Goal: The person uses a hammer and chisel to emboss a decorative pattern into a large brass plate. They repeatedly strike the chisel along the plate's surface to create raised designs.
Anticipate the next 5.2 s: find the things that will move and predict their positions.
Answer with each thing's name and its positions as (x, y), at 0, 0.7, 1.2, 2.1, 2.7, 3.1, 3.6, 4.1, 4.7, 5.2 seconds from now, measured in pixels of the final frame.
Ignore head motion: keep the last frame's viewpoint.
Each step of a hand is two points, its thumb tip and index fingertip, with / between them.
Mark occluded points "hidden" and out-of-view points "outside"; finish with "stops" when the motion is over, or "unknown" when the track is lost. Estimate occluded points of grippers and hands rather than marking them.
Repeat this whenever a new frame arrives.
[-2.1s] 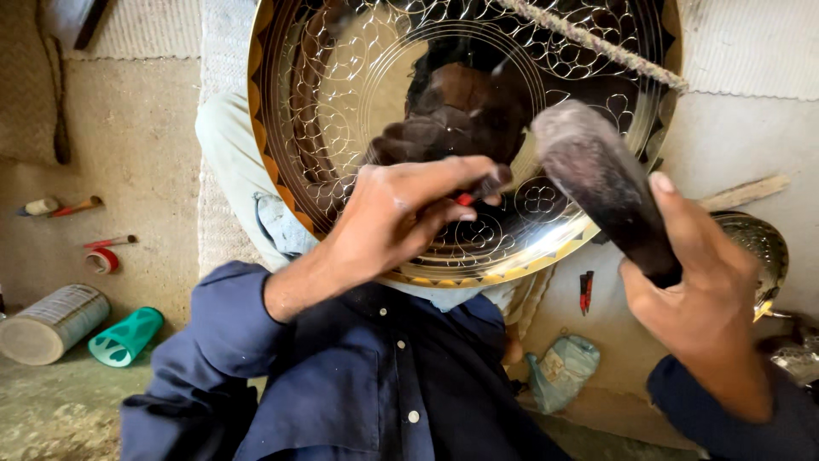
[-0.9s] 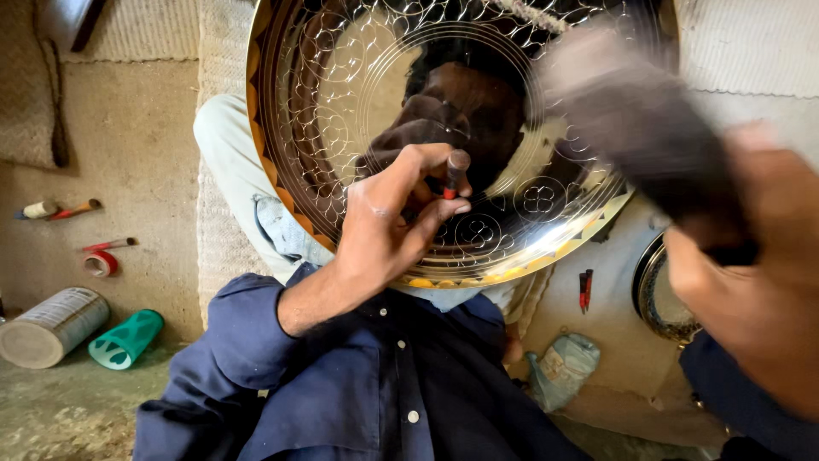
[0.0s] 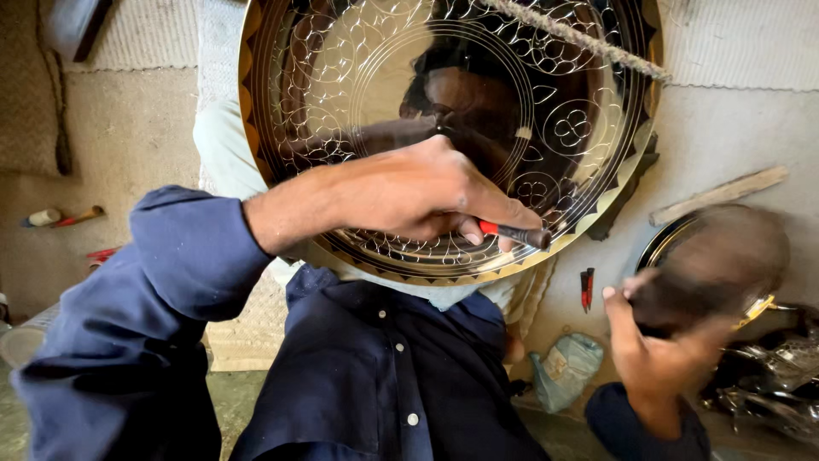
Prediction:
dark wooden mallet: (704, 273) (654, 305) (695, 239) (684, 204) (656, 274) (656, 253) (682, 193) (624, 160) (665, 201) (671, 262)
chisel with red band: (505, 232) (496, 160) (516, 174) (521, 192) (524, 230) (518, 228) (489, 190) (480, 177) (501, 198) (514, 227)
left hand: (450, 221)/(546, 217) (494, 189)/(515, 134) (504, 198)/(552, 141) (486, 195)/(559, 168) (468, 221)/(568, 223) (468, 224)/(574, 216) (471, 205)/(512, 160) (471, 187)/(495, 141) (483, 211)/(533, 171) (458, 222)/(559, 213)
right hand: (614, 294)/(733, 275) (538, 268)/(629, 265) (579, 270)/(678, 246) (630, 260)/(706, 207) (587, 286)/(699, 280) (594, 279)/(684, 264) (616, 264)/(670, 211) (653, 228)/(686, 158) (633, 260)/(670, 214) (610, 292)/(669, 260)

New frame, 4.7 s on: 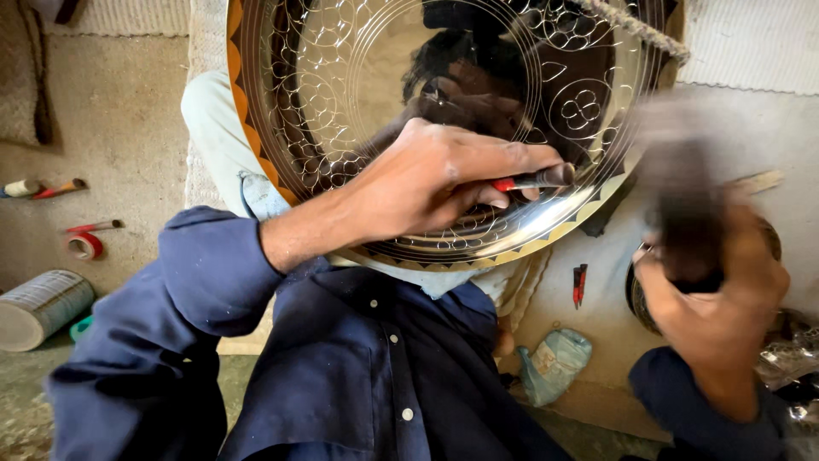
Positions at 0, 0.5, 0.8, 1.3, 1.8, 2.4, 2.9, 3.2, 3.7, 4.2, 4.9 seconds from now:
dark wooden mallet: (685, 192) (682, 256) (623, 298) (619, 316) (702, 351) (610, 201) (771, 259) (620, 191) (641, 320) (645, 282) (644, 143)
chisel with red band: (521, 182) (531, 213) (526, 241) (529, 178) (527, 205) (505, 184) (493, 171) (513, 190) (515, 250) (517, 197) (467, 175)
left hand: (499, 195)/(559, 153) (471, 207)/(582, 200) (489, 233)/(578, 252) (507, 201)/(568, 147) (490, 215)/(568, 189) (476, 194)/(537, 146) (469, 187)/(510, 132) (495, 208)/(539, 166) (483, 245)/(564, 258) (500, 212)/(549, 177) (449, 191)/(477, 145)
right hand: (646, 253)/(690, 206) (616, 285)/(682, 254) (586, 283)/(631, 285) (525, 269)/(581, 264) (644, 311)/(777, 332) (629, 260)/(660, 216) (692, 241)/(734, 240) (642, 265)/(683, 228) (588, 290)/(624, 290) (603, 282)/(678, 297) (643, 240)/(656, 164)

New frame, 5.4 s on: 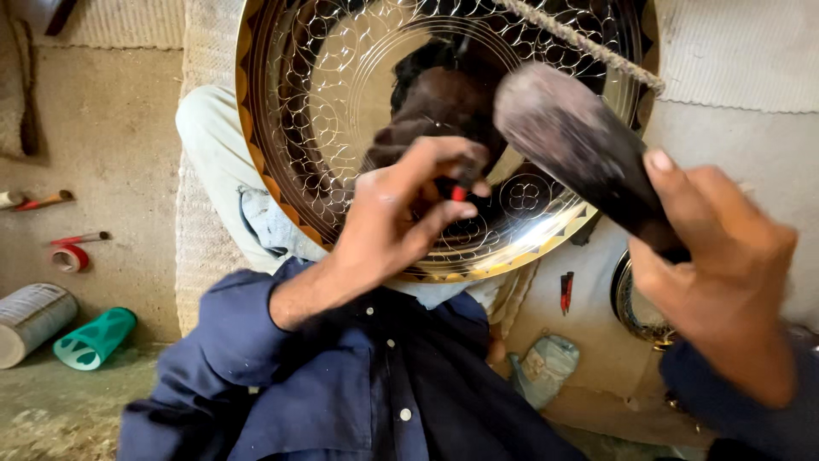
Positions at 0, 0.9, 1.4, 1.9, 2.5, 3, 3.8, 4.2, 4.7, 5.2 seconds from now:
dark wooden mallet: (591, 156) (680, 210) (570, 184) (546, 154) (769, 144) (634, 239) (689, 242) (602, 188) (631, 174) (653, 242)
chisel with red band: (462, 184) (498, 207) (464, 196) (441, 190) (458, 191) (509, 227) (502, 227) (471, 187) (487, 205) (507, 235)
left hand: (465, 202)/(475, 152) (476, 219)/(527, 176) (447, 204)/(481, 155) (448, 208)/(442, 164) (457, 206)/(465, 164) (486, 232)/(545, 200) (469, 232)/(526, 202) (465, 215)/(480, 156) (475, 227)/(505, 176) (460, 242)/(526, 213)
right hand: (647, 222)/(656, 158) (622, 273)/(644, 236) (632, 245)/(632, 158) (642, 238)/(612, 135) (656, 213)/(669, 171) (609, 291)/(647, 242) (605, 281)/(645, 247) (633, 254)/(655, 184) (624, 258)/(664, 175) (610, 295)/(644, 248)

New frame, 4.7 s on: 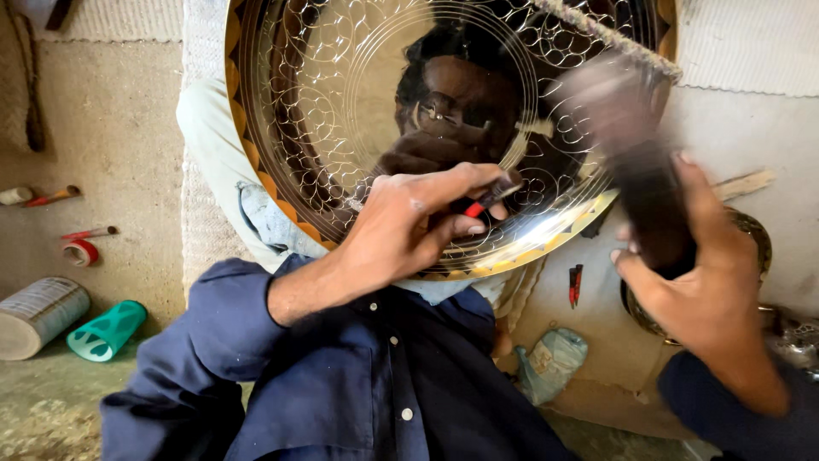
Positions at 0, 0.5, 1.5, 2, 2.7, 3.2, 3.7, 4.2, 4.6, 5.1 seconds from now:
dark wooden mallet: (636, 166) (659, 238) (756, 192) (581, 123) (638, 244) (714, 358) (636, 228) (558, 179) (594, 157) (762, 214)
chisel with red band: (485, 201) (507, 231) (474, 198) (431, 191) (499, 227) (507, 255) (493, 220) (436, 192) (455, 191) (482, 205)
left hand: (473, 223)/(503, 171) (459, 238)/(526, 209) (452, 220)/(488, 163) (441, 211)/(430, 163) (473, 240)/(535, 201) (461, 245)/(544, 241) (457, 232)/(515, 190) (446, 216)/(435, 157) (460, 220)/(462, 162) (476, 231)/(501, 172)
right hand: (628, 254)/(671, 167) (615, 292)/(649, 244) (646, 256)/(765, 203) (643, 214)/(629, 101) (597, 289)/(677, 241) (638, 322)/(774, 339) (624, 289)/(645, 225) (634, 240)/(593, 143) (639, 243)/(642, 135) (659, 265)/(701, 246)

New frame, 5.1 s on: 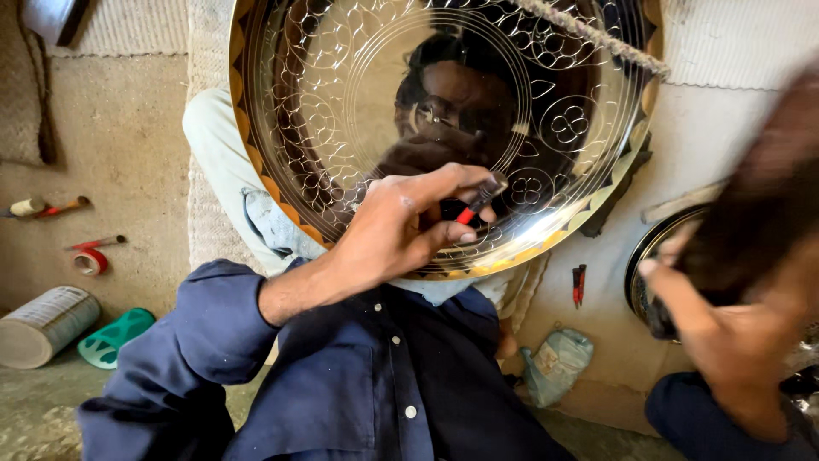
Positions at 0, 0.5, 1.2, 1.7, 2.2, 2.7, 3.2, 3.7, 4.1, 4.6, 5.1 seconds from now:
dark wooden mallet: (755, 211) (627, 249) (579, 317) (573, 323) (673, 331) (621, 262) (644, 218) (548, 182) (608, 173) (590, 234) (602, 239)
chisel with red band: (473, 207) (503, 240) (499, 289) (488, 297) (496, 268) (486, 233) (478, 222) (437, 205) (474, 210) (491, 227) (495, 240)
left hand: (469, 234)/(492, 175) (474, 251)/(536, 220) (466, 294)/(536, 305) (454, 290)/(524, 316) (466, 277)/(535, 265) (452, 252)/(509, 210) (441, 234)/(500, 191) (438, 231)/(440, 177) (473, 240)/(490, 183) (483, 249)/(516, 193) (473, 258)/(525, 217)
right hand: (654, 264)/(696, 245) (600, 307)/(632, 249) (580, 323)/(631, 331) (575, 328)/(585, 325) (591, 313)/(685, 310) (606, 299)/(662, 257) (621, 293)/(647, 219) (638, 258)/(606, 159) (644, 256)/(648, 149) (622, 291)/(654, 218) (615, 300)/(650, 227)

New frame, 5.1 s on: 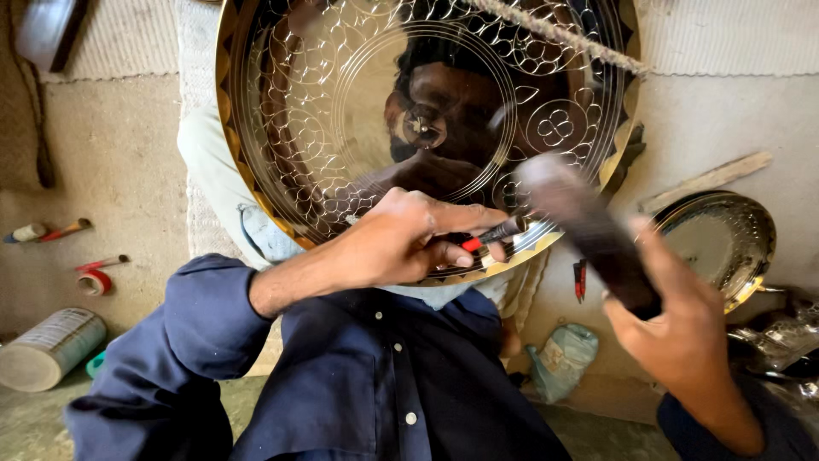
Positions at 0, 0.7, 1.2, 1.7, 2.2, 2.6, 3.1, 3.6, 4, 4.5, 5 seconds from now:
dark wooden mallet: (591, 233) (582, 206) (571, 215) (583, 255) (527, 283) stops
chisel with red band: (485, 238) (470, 213) (468, 214) (185, 144) (157, 56) outside outside outside outside outside outside
large engraved brass plate: (429, 97) (429, 97) (429, 97) (429, 97) (429, 97) (442, 104) (472, 89) (438, 82) stops
braided rope: (559, 33) (559, 33) (559, 33) (559, 33) (559, 33) outside outside outside outside outside outside
left hand: (464, 257)/(513, 214) (464, 242)/(490, 183) (458, 239)/(478, 186) (242, 162)/(192, 120) (174, 69)/(128, 6) outside outside outside outside outside outside
right hand: (609, 293)/(639, 219) (629, 271)/(637, 183) (625, 279)/(622, 191) (549, 256)/(566, 242) (595, 246)/(600, 224) (640, 144)/(637, 168) (552, 239)/(530, 257) (614, 203)/(603, 217) outside (679, 8)/(695, 0) (673, 158)/(715, 130)

